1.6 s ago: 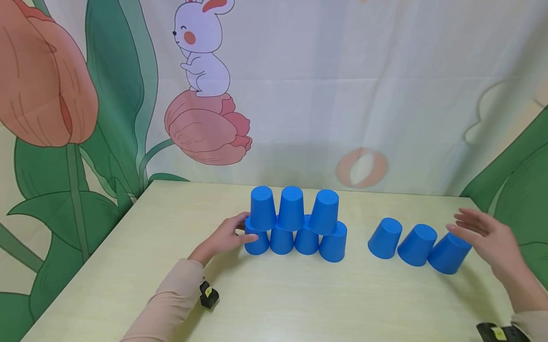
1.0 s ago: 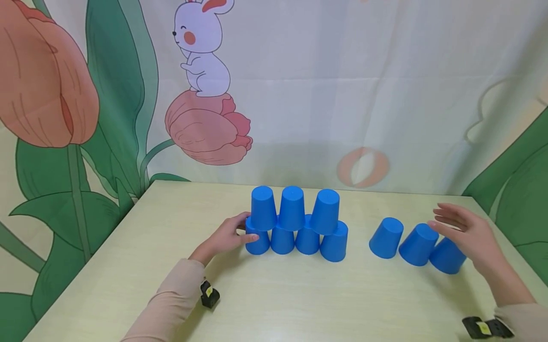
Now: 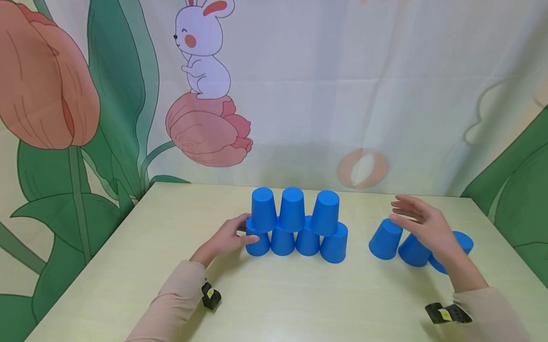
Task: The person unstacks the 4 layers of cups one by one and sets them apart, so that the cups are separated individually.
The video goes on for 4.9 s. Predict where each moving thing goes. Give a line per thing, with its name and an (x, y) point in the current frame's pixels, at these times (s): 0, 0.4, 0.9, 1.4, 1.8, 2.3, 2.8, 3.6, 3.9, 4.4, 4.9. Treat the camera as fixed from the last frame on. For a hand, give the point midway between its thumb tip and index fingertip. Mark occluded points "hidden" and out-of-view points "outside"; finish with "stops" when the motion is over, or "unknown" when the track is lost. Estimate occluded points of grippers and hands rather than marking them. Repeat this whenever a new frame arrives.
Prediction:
blue plastic cup: (325, 213) (325, 213) (325, 213) (326, 212) (326, 212) (329, 213) (343, 214) (388, 219) (411, 221) (434, 222) (458, 222)
right hand: (385, 202) (366, 201) (343, 198) (326, 198) (321, 196) (324, 196) (338, 198) (381, 202) (405, 203) (426, 203) (450, 205)

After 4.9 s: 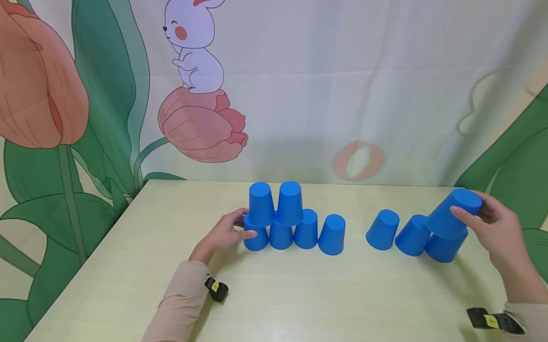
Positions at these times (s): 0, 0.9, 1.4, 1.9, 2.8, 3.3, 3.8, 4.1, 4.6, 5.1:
blue plastic cup: (454, 213) (478, 212) (501, 217) (493, 228) (478, 249) stops
right hand: (445, 196) (470, 194) (491, 201) unknown

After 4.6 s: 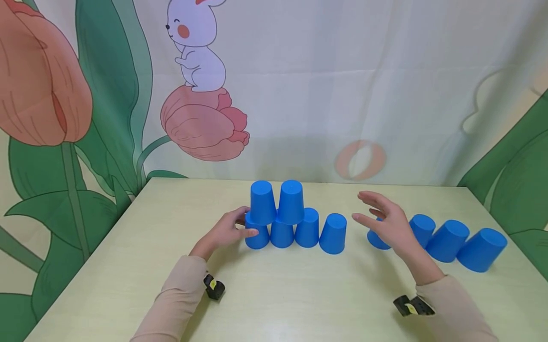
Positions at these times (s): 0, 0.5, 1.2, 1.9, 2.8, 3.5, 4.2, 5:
blue plastic cup: (291, 202) (291, 202) (291, 202) (291, 202) hidden (311, 204) (345, 214) (381, 231)
right hand: (351, 200) (339, 201) unknown

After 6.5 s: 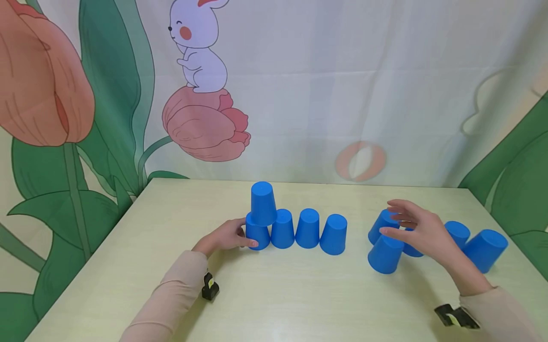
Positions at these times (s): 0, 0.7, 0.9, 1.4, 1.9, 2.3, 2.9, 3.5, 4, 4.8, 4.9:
blue plastic cup: (263, 203) (263, 203) (263, 203) (263, 203) (262, 203) (264, 203) (286, 204) (309, 210) (335, 217) (397, 218) (405, 219)
right hand: (375, 211) (323, 198) (308, 197) (280, 189) (263, 190) (265, 192) (286, 194) (309, 200) (333, 205) (391, 206) (399, 207)

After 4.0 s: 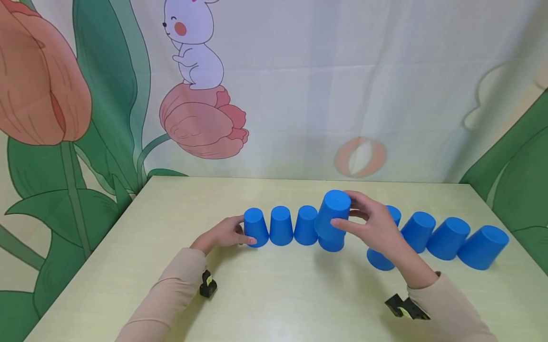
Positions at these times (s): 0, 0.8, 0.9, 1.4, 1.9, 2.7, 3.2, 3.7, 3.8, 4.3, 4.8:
blue plastic cup: (332, 215) (394, 217) (402, 218) (430, 224) (435, 237) (423, 259) (418, 261) stops
blue plastic cup: (331, 243) (331, 243) (331, 243) (331, 243) (331, 243) (331, 243) (331, 243) (331, 243) (331, 243) (331, 243) (329, 232)
right hand: (330, 203) (390, 204) (397, 204) (423, 211) (427, 225) (416, 243) (417, 221) (382, 210) (374, 208) (334, 208) (325, 215)

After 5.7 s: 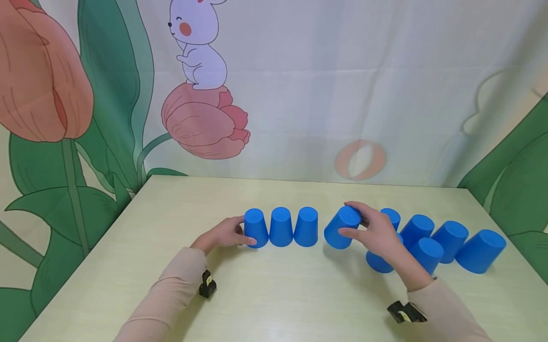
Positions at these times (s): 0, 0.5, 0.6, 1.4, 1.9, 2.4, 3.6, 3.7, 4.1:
blue plastic cup: (342, 227) (359, 224) (364, 222) (411, 220) (446, 220) (476, 229) (467, 268) (465, 268) (459, 272)
right hand: (338, 212) (354, 207) (359, 205) (404, 201) (436, 200) (465, 206) (452, 243) (451, 244) (445, 250)

